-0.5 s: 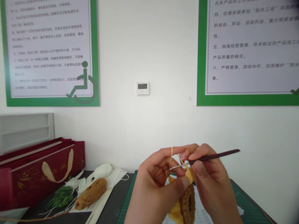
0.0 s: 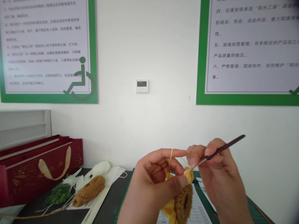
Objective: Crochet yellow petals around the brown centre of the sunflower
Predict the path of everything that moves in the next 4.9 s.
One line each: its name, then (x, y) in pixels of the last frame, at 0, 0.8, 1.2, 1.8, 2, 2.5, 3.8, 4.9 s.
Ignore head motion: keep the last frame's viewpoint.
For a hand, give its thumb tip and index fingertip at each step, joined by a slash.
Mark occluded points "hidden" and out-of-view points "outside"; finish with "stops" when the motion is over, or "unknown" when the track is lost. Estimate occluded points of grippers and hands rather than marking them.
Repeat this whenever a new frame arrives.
dark-handled crochet hook: (217, 152) (230, 158) (232, 160) (223, 156) (216, 153) (208, 152) stops
yellow and brown crochet sunflower: (181, 199) (183, 197) (181, 196) (179, 194) (181, 194) (180, 194) (182, 193) (179, 193)
left hand: (195, 176)/(188, 154) (194, 173)/(185, 151) (191, 170)/(183, 150) (188, 170)/(184, 151) (187, 169)/(183, 151) (185, 171)/(184, 152) (185, 169)/(185, 153) (185, 169)/(182, 152)
right hand: (215, 154)/(208, 157) (217, 161)/(211, 160) (214, 163)/(211, 161) (210, 159)/(205, 159) (207, 157)/(202, 158) (206, 153)/(200, 155) (207, 155)/(201, 157) (206, 153)/(199, 154)

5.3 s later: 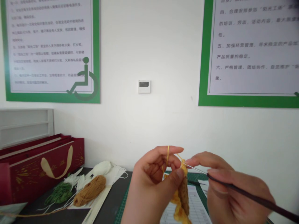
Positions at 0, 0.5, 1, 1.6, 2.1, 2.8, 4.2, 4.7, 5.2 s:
dark-handled crochet hook: (236, 189) (234, 160) (236, 162) (241, 164) (239, 163) (247, 174) (218, 194) (205, 185) (242, 168)
yellow and brown crochet sunflower: (182, 194) (185, 195) (186, 196) (187, 198) (187, 199) (185, 197) (189, 196) (188, 197) (180, 192)
left hand: (189, 166)/(183, 150) (192, 168)/(184, 151) (196, 168)/(181, 149) (197, 170)/(183, 151) (198, 170)/(184, 152) (195, 168)/(184, 151) (196, 167)/(181, 144) (196, 166)/(183, 143) (191, 167)/(181, 150)
right hand: (212, 179)/(210, 173) (219, 161)/(213, 161) (219, 163)/(215, 164) (222, 164)/(217, 164) (222, 168)/(215, 166) (220, 170)/(218, 168) (192, 175)/(199, 174) (189, 177)/(192, 177) (219, 164)/(214, 166)

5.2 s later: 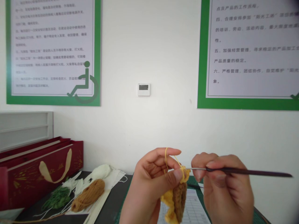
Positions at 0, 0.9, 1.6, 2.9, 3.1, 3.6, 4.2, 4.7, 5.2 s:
dark-handled crochet hook: (237, 171) (204, 157) (218, 161) (213, 155) (220, 157) (230, 203) (209, 189) (232, 184) (216, 159)
yellow and brown crochet sunflower: (178, 196) (180, 193) (186, 197) (183, 196) (182, 197) (183, 198) (185, 191) (181, 190) (179, 197)
left hand: (189, 171)/(179, 153) (188, 169)/(180, 150) (192, 171)/(187, 158) (187, 171)/(179, 152) (189, 174)/(180, 154) (188, 171)/(178, 153) (191, 168)/(176, 148) (182, 166)/(178, 148) (190, 174)/(185, 160)
right hand: (215, 168)/(211, 169) (196, 151)/(197, 167) (207, 154)/(212, 170) (205, 155)/(201, 157) (213, 160)/(206, 161) (199, 183)/(195, 183) (189, 174)/(193, 181) (202, 173)/(200, 171) (207, 155)/(202, 167)

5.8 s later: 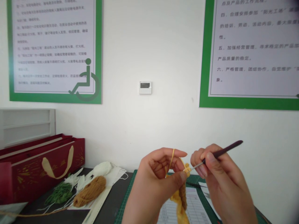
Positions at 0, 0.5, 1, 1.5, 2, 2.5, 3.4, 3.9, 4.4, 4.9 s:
dark-handled crochet hook: (215, 156) (210, 161) (213, 193) (211, 159) (221, 158) (230, 157) (217, 193) (227, 190) (214, 162) (228, 162)
yellow and brown crochet sunflower: (181, 195) (183, 190) (188, 201) (185, 205) (183, 197) (181, 197) (186, 198) (176, 192) (178, 193) (185, 211)
left hand: (196, 173)/(187, 157) (191, 165)/(180, 146) (204, 177)/(186, 148) (203, 186)/(197, 169) (197, 177)/(188, 154) (198, 176)/(186, 157) (200, 175)/(183, 151) (185, 164)/(180, 152) (193, 168)/(177, 172) (198, 198)/(175, 176)
right hand: (208, 153)/(204, 167) (197, 158)/(198, 168) (206, 182)/(209, 189) (213, 154)/(205, 166) (210, 160)/(204, 162) (220, 162)/(211, 162) (197, 179)/(198, 185) (201, 176)/(199, 174) (196, 159)/(196, 163) (224, 162)/(217, 167)

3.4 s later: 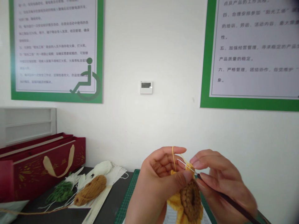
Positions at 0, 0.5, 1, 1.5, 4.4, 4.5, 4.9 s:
dark-handled crochet hook: (220, 194) (230, 190) (216, 162) (231, 163) (197, 179) (197, 180) (195, 182)
yellow and brown crochet sunflower: (188, 198) (178, 192) (180, 193) (187, 211) (184, 210) (184, 210) (185, 212)
left hand: (203, 175)/(185, 151) (187, 164)/(182, 152) (195, 168)/(179, 171) (201, 198)/(177, 176) (156, 167)/(155, 162) (155, 167)/(155, 163) (160, 174)/(161, 168)
right hand: (199, 179)/(200, 185) (203, 176)/(202, 174) (198, 159)/(198, 163) (226, 163)/(220, 168) (189, 178)/(184, 170) unknown

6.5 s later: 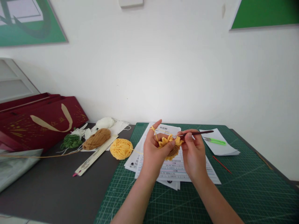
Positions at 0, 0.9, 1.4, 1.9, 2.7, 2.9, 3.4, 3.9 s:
dark-handled crochet hook: (194, 133) (195, 132) (205, 130) (207, 135) (199, 152) (202, 151) (191, 158) (191, 154)
yellow and brown crochet sunflower: (171, 150) (172, 155) (171, 155) (170, 155) (169, 155) (169, 154) (167, 152) (165, 150)
left hand: (178, 141)/(160, 121) (180, 146)/(165, 124) (179, 147)/(170, 127) (179, 148)/(170, 129) (180, 146)/(169, 129) (176, 145)/(165, 128) (177, 144)/(162, 124) (175, 143)/(162, 124)
right hand: (187, 132)/(186, 134) (189, 132)/(187, 135) (195, 135)/(193, 135) (194, 140)/(191, 140) (183, 146)/(180, 148) (181, 143)/(181, 145) (178, 145)/(176, 145) (177, 144)/(175, 145)

